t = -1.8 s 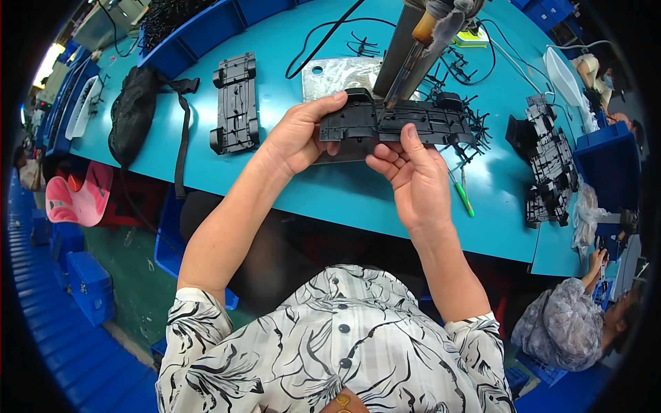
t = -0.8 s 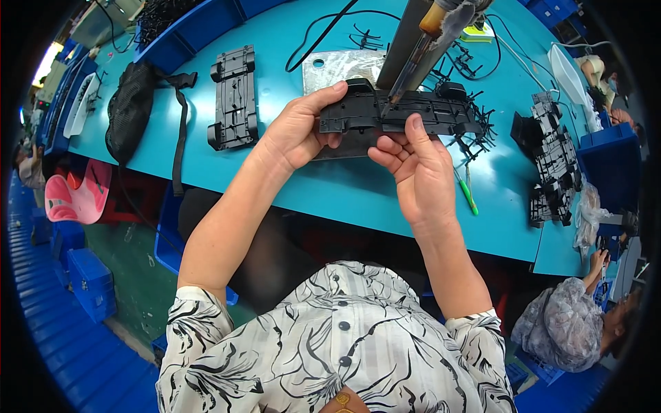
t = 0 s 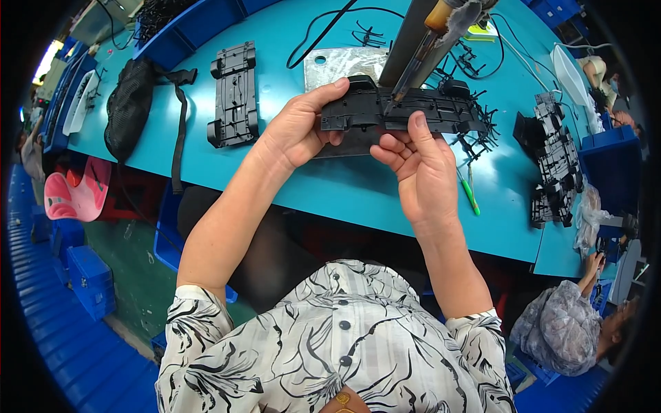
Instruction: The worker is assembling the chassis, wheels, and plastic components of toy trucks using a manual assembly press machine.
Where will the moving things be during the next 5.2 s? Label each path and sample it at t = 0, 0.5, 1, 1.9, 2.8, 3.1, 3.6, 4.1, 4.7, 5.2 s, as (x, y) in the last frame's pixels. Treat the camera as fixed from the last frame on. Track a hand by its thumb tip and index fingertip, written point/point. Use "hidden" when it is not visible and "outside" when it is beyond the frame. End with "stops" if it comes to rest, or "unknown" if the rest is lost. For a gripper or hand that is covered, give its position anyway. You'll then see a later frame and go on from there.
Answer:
black plastic toy truck chassis: (401, 109) (400, 109) (401, 109) (424, 172) (407, 233) (383, 225) (382, 267) (378, 274) (377, 234) (392, 238)
left hand: (344, 79)/(353, 92) (344, 77)/(352, 91) (344, 76)/(353, 89) (365, 156)/(372, 149) (369, 150)/(386, 161) (380, 181)/(393, 174) (377, 218)/(380, 216) (371, 226)/(373, 227) (377, 208)/(375, 201) (375, 192)/(374, 154)

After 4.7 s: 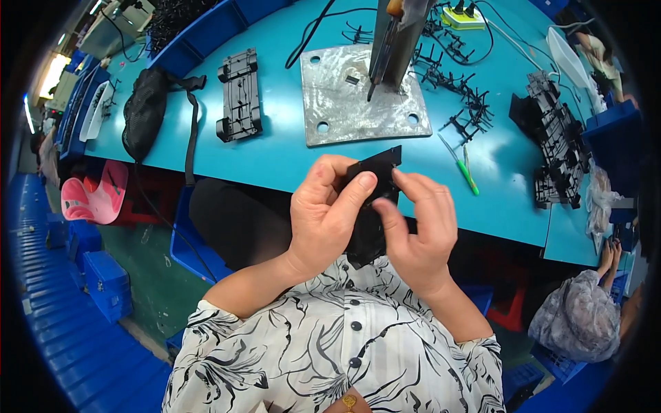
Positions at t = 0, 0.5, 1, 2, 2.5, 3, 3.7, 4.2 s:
black plastic toy truck chassis: (369, 209) (385, 214) (385, 211) (359, 177) stops
left hand: (366, 181)/(364, 176) (366, 171)/(362, 135) (364, 155)/(369, 156) (354, 93)/(371, 103) (349, 89)/(367, 102) (349, 88)/(367, 102) (352, 86)/(364, 101) (353, 84)/(365, 100)
right hand: (386, 202)/(401, 179) (415, 182)/(396, 167) (422, 165)/(410, 156) (421, 125)/(409, 127) (416, 119)/(403, 126) (422, 122)/(404, 124) (419, 116)/(405, 127) (421, 116)/(409, 126)

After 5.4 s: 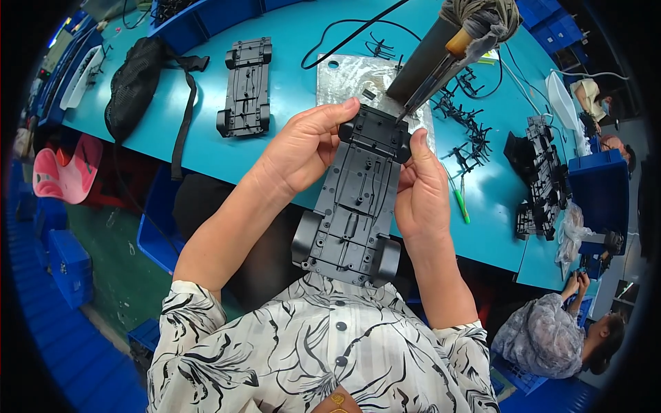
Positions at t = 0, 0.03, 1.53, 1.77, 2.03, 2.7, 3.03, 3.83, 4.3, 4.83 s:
black plastic toy truck chassis: (359, 192) (359, 192) (358, 191) (357, 190) (356, 191) (358, 189) (359, 188) (359, 203) (363, 217) (304, 178)
left hand: (354, 101)/(364, 112) (354, 101)/(363, 112) (353, 96)/(363, 112) (350, 97)/(361, 112) (351, 98)/(362, 112) (353, 100)/(359, 110) (353, 99)/(356, 110) (355, 131)/(356, 139) (377, 160)/(363, 169) (301, 113)/(299, 108)
right hand: (424, 130)/(397, 133) (424, 130)/(397, 133) (425, 130)/(396, 131) (423, 129)/(398, 130) (424, 130)/(399, 132) (424, 129)/(398, 133) (425, 124)/(399, 136) (410, 154)/(398, 153) (405, 172)/(404, 176) (402, 184)/(384, 175)

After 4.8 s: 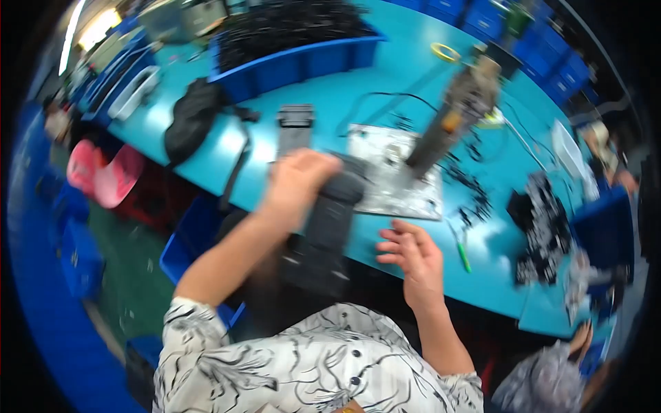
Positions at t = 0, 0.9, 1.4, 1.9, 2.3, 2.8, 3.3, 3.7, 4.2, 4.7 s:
black plastic toy truck chassis: (328, 225) (256, 137) stops
black plastic toy truck chassis: hidden (538, 229) (561, 232) (420, 269) (403, 253) (397, 252) (403, 256) (414, 259) (419, 255) (427, 258)
small black pronged plastic part: hidden hidden hidden (469, 214) (466, 209) (486, 242) (488, 250) (472, 268) (412, 278) (414, 287)
left hand: (330, 174)/(328, 169) (227, 103)/(223, 96) (341, 247)/(353, 241) (394, 278)/(403, 270) (377, 268)/(384, 260) (371, 264)/(377, 256) (379, 263)/(386, 261) (397, 271)/(401, 269) (400, 271)/(405, 269) (409, 277)/(411, 277)
right hand: (406, 233)/(393, 227) (528, 244)/(543, 228) (588, 268)/(586, 253) (478, 237)/(466, 234) (461, 226)/(470, 215) (500, 250)/(487, 250) (499, 255)/(494, 244) (476, 276)/(479, 266) (415, 291)/(419, 281) (414, 298)/(415, 288)

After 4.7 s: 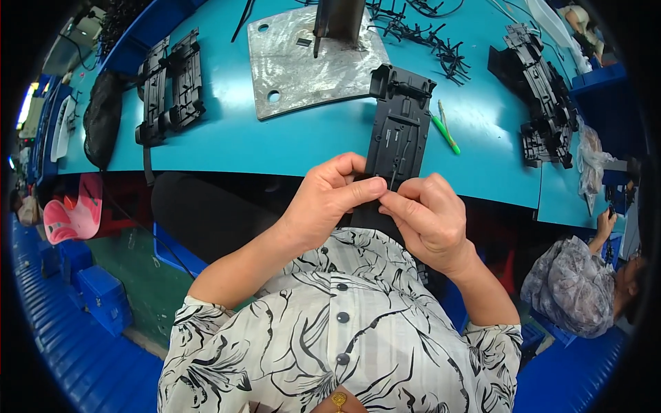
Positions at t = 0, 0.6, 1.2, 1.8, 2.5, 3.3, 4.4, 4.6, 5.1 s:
black plastic toy truck chassis: (396, 150) (422, 118) (416, 123) (402, 124) (411, 132) (413, 99) (389, 139) (376, 134) (372, 110)
small black pronged plastic part: (384, 194) (409, 186) (402, 192) (390, 192) (391, 180) (392, 163) hidden hidden hidden
left hand: (375, 181)/(380, 180) (387, 174)/(390, 164) (381, 191)/(381, 179) (370, 188)/(367, 178) (372, 184)/(375, 173) (372, 162)/(373, 147) (337, 146)/(341, 150) (319, 132)/(327, 141) (305, 101)/(322, 110)
right hand: (392, 208)/(387, 195) (418, 193)/(421, 186) (412, 189)/(415, 194) (401, 185)/(405, 194) (403, 173)/(397, 155) (421, 179)/(421, 156) (401, 155)/(392, 130) (390, 147)/(374, 130) (378, 125)/(361, 113)

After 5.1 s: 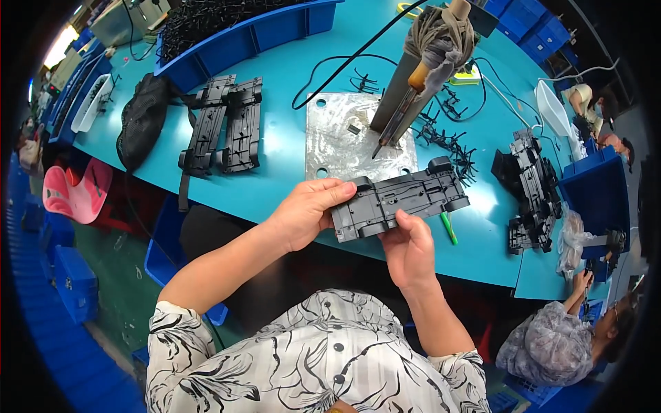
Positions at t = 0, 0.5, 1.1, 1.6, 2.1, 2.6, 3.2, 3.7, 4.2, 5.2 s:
black plastic toy truck chassis: (400, 200) (399, 177) (393, 175) (392, 172) stops
left hand: (350, 182)/(360, 192) (348, 151)/(359, 163) (345, 150)/(354, 159) (345, 141)/(353, 155) (346, 139)/(355, 153) (346, 136)/(357, 150) unknown
right hand: (402, 213)/(389, 200) (400, 190)/(388, 181) (396, 186)/(379, 177) (397, 183)/(379, 172) stops

